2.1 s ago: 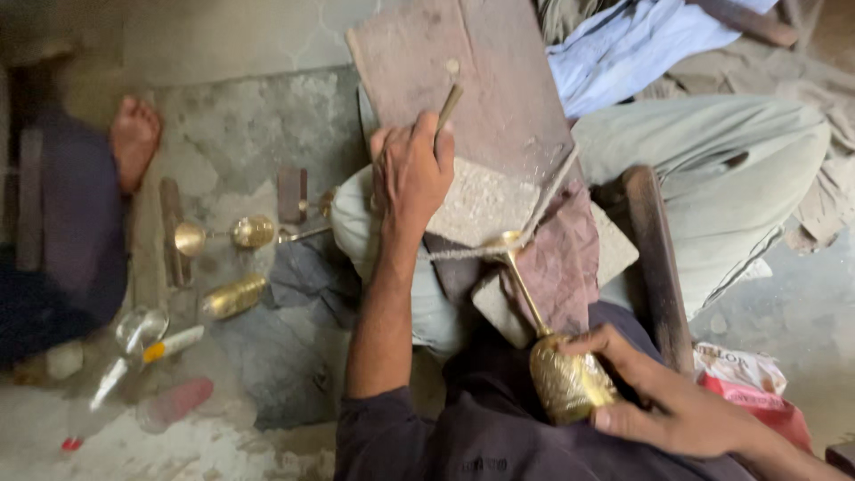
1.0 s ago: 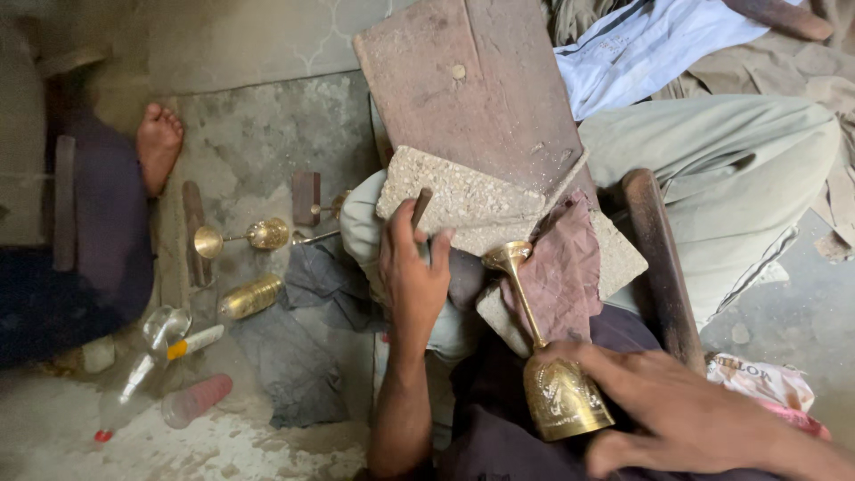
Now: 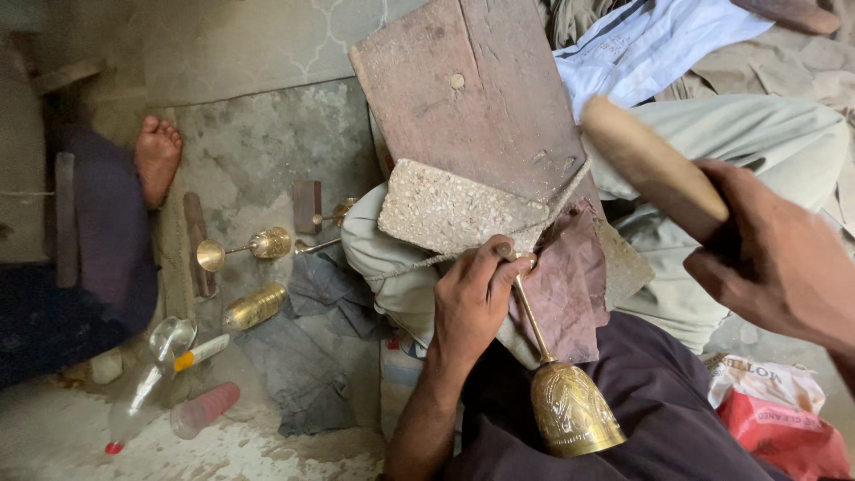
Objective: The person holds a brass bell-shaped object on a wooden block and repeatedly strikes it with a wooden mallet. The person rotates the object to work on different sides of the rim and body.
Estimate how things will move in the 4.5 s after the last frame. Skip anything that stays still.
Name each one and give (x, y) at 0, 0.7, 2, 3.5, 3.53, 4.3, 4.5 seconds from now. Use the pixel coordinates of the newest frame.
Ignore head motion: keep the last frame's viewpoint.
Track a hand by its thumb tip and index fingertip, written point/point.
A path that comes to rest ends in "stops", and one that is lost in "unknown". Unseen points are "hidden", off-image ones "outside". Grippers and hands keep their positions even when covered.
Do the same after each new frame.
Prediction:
wooden mallet stick: (668, 180) (626, 190) (547, 247) (563, 208) (557, 204) (573, 194) (572, 200)
left hand: (521, 260)/(504, 239) (521, 263)/(510, 241) (508, 276)/(485, 270) (502, 267)/(483, 253) (503, 266)/(484, 254) (509, 266)/(493, 253) (512, 268)/(494, 254)
right hand: (690, 265)/(702, 170) (687, 221)/(652, 161) (653, 231)/(570, 184) (653, 188)/(591, 146) (649, 191)/(591, 145) (660, 172)/(609, 134) (672, 183)/(617, 132)

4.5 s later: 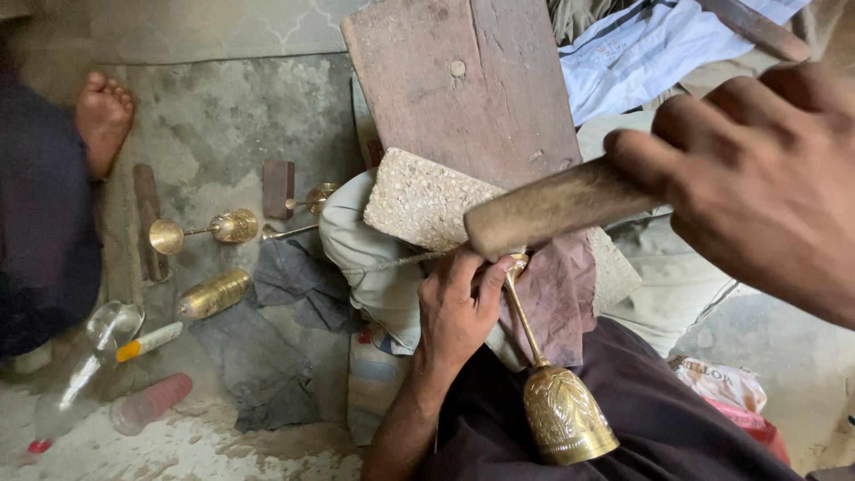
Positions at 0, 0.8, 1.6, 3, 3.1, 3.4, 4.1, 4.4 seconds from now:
engraved brass goblet: (561, 401) (564, 401) (567, 398) (574, 389) stops
wooden mallet stick: (583, 196) (582, 200) (603, 227) (683, 232) (749, 229) (737, 198) (745, 198) (663, 220)
small metal chisel: hidden hidden hidden (574, 216) (577, 224) (573, 226) (569, 232) (558, 231)
left hand: (508, 262)/(491, 247) (508, 265)/(495, 250) (510, 269)/(502, 241) (551, 251)/(567, 221) (547, 250)/(564, 220) (545, 254)/(560, 220) (549, 257)/(557, 224) (545, 258)/(555, 226)
right hand: (688, 187)/(642, 127) (681, 204)/(642, 149) (694, 240)/(644, 180) (713, 266)/(728, 227) (714, 260)/(733, 223) (722, 247)/(742, 203) (714, 232)/(731, 195) (708, 238)/(718, 195)

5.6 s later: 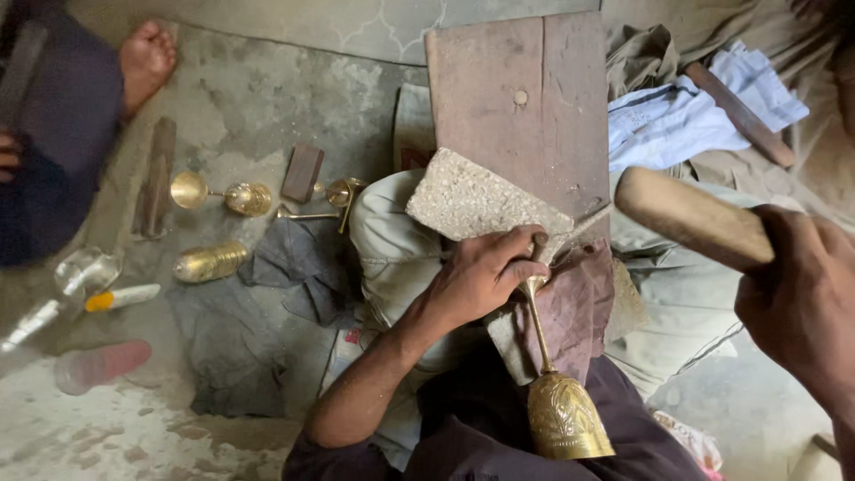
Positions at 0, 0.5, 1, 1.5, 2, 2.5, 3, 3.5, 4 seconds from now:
engraved brass goblet: (562, 405) (561, 406) (561, 405) (565, 405) (563, 406) (561, 404) (558, 417) (572, 396) (570, 387)
wooden mallet stick: (705, 223) (667, 233) (670, 221) (663, 217) (653, 222) (643, 246) (586, 408) (623, 389) (615, 389)
small metal chisel: (538, 244) (553, 260) (552, 249) (551, 246) (534, 268) (517, 290) (500, 312) (448, 222) (479, 257)
speckled stone slab: (484, 202) (484, 202) (484, 202) (484, 202) (484, 202) (484, 202) (484, 202) (495, 207) (507, 190)
left hand: (546, 270)/(543, 234) (553, 278)/(556, 250) (548, 270)/(553, 237) (547, 270)/(548, 237) (543, 274)/(537, 248) (540, 275)/(534, 253) (513, 337)/(507, 311) (464, 231)/(456, 219) (486, 266)/(476, 254)
right hand: (756, 265)/(754, 221) (748, 237)/(745, 191) (755, 243)/(721, 189) (751, 240)/(722, 181) (749, 240)/(716, 176) (726, 282)/(696, 224) (623, 457)/(609, 400) (627, 443)/(600, 372) (625, 437)/(606, 384)

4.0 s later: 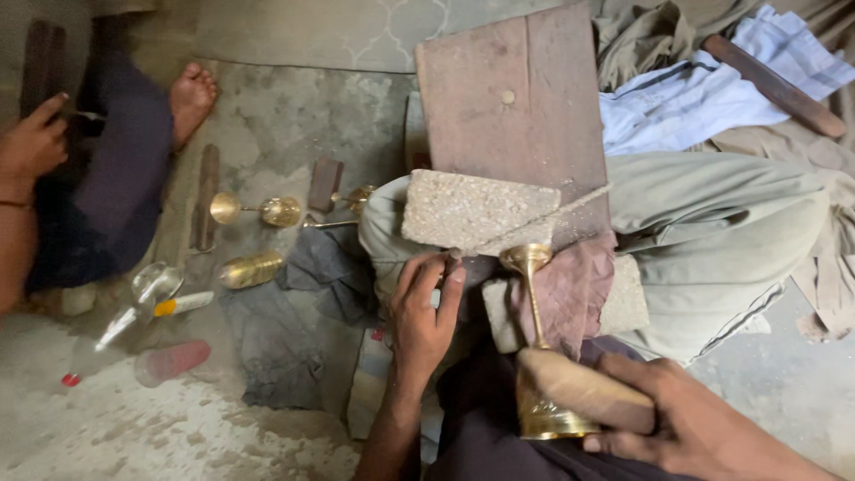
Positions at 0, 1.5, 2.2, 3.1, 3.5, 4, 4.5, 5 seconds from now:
engraved brass goblet: (549, 390) (530, 378) (534, 374) (532, 379) (533, 378) (537, 374) (541, 373) (531, 374)
wooden mallet stick: (594, 394) (620, 215) (624, 210) (663, 188) (629, 205) (628, 200) (624, 209) (650, 247)
small metal chisel: (452, 262) hidden hidden (511, 234) hidden hidden hidden (484, 225)
left hand: (456, 270)/(451, 259) (508, 251)/(505, 225) (525, 244)/(515, 223) (526, 246)/(513, 227) (526, 245)/(515, 226) (532, 243)/(523, 224) (535, 241)/(526, 222) (508, 233)/(497, 219)
right hand: (601, 442)/(588, 389) (721, 229)/(680, 160) (710, 230)/(686, 164) (685, 217)/(681, 148) (699, 229)/(683, 162) (707, 224)/(684, 157) (699, 239)/(681, 176) (710, 263)/(698, 213)

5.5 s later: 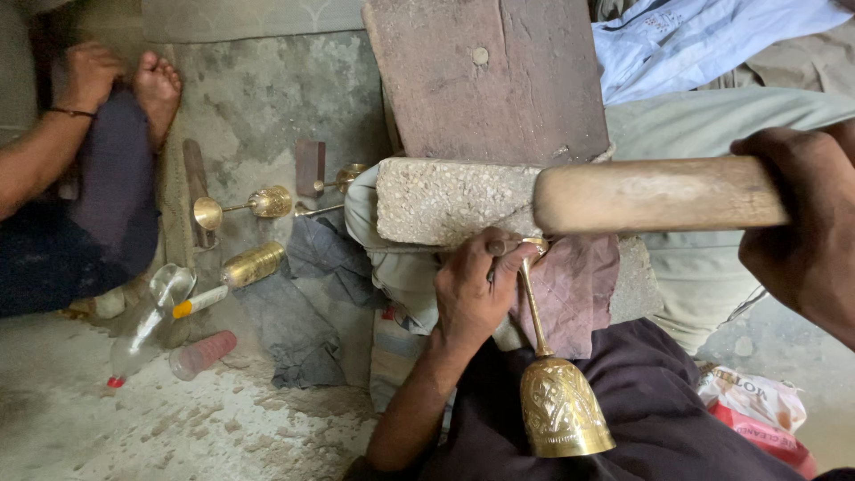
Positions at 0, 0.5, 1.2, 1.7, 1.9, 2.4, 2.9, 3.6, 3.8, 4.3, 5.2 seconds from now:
engraved brass goblet: (560, 394) (553, 396) (558, 399) (562, 400) (562, 399) (565, 399) (567, 399) (569, 400) (566, 402) (561, 403) (578, 400)
wooden mallet stick: (675, 195) (664, 178) (691, 157) (648, 176) (669, 163) (659, 176) (630, 184) (618, 185) (649, 146) (639, 187) (765, 213)
small metal chisel: (500, 247) (504, 247) (510, 244) (510, 243) (510, 242) (502, 233) (508, 233) (515, 232) (517, 232) (541, 228) (587, 221)
left hand: (529, 249)/(507, 228) (519, 252)/(507, 233) (527, 251)/(512, 234) (532, 248)/(513, 231) (531, 249)/(515, 229) (528, 247)/(515, 230) (533, 247)/(518, 228) (538, 247)/(517, 236) (538, 248)/(518, 231) (537, 251)/(523, 229) (576, 251)/(583, 205)
right hand: (769, 215)/(752, 143) (734, 196)/(686, 119) (717, 198)/(695, 123) (708, 199)/(704, 117) (715, 198)/(698, 130) (723, 196)/(698, 109) (709, 174)/(692, 109) (719, 184)/(693, 104) (716, 198)/(692, 127) (731, 191)/(697, 127) (752, 264)/(795, 227)

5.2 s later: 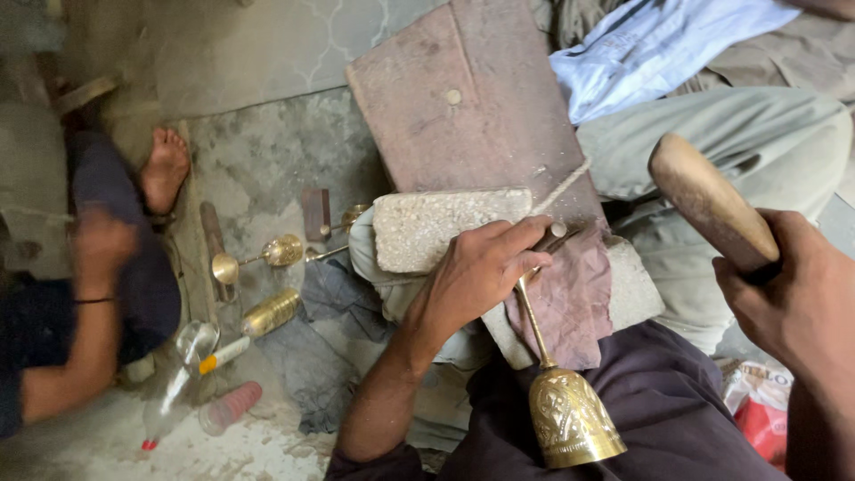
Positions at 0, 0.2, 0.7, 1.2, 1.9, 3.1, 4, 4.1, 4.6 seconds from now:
wooden mallet stick: (721, 207) (718, 210) (663, 221) (722, 191) (696, 187) (642, 205) (749, 156) (659, 205) (715, 185)
small metal chisel: (553, 234) (565, 235) (551, 241) (555, 237) (546, 236) (542, 239) (542, 239) (535, 247) (541, 247)
left hand: (548, 262)/(547, 220) (542, 262)/(556, 224) (541, 258)/(542, 232) (543, 258)/(542, 231) (542, 260)/(539, 227) (537, 265)/(534, 229) (539, 269)/(525, 237) (535, 268)/(523, 238) (537, 273)/(529, 242)
right hand: (719, 256)/(752, 217) (716, 244)/(746, 210) (723, 252)/(721, 199) (725, 235)/(747, 184) (726, 222)/(743, 162) (729, 219)/(703, 177) (721, 208)/(720, 178) (726, 209)/(722, 175) (722, 209)/(709, 162)

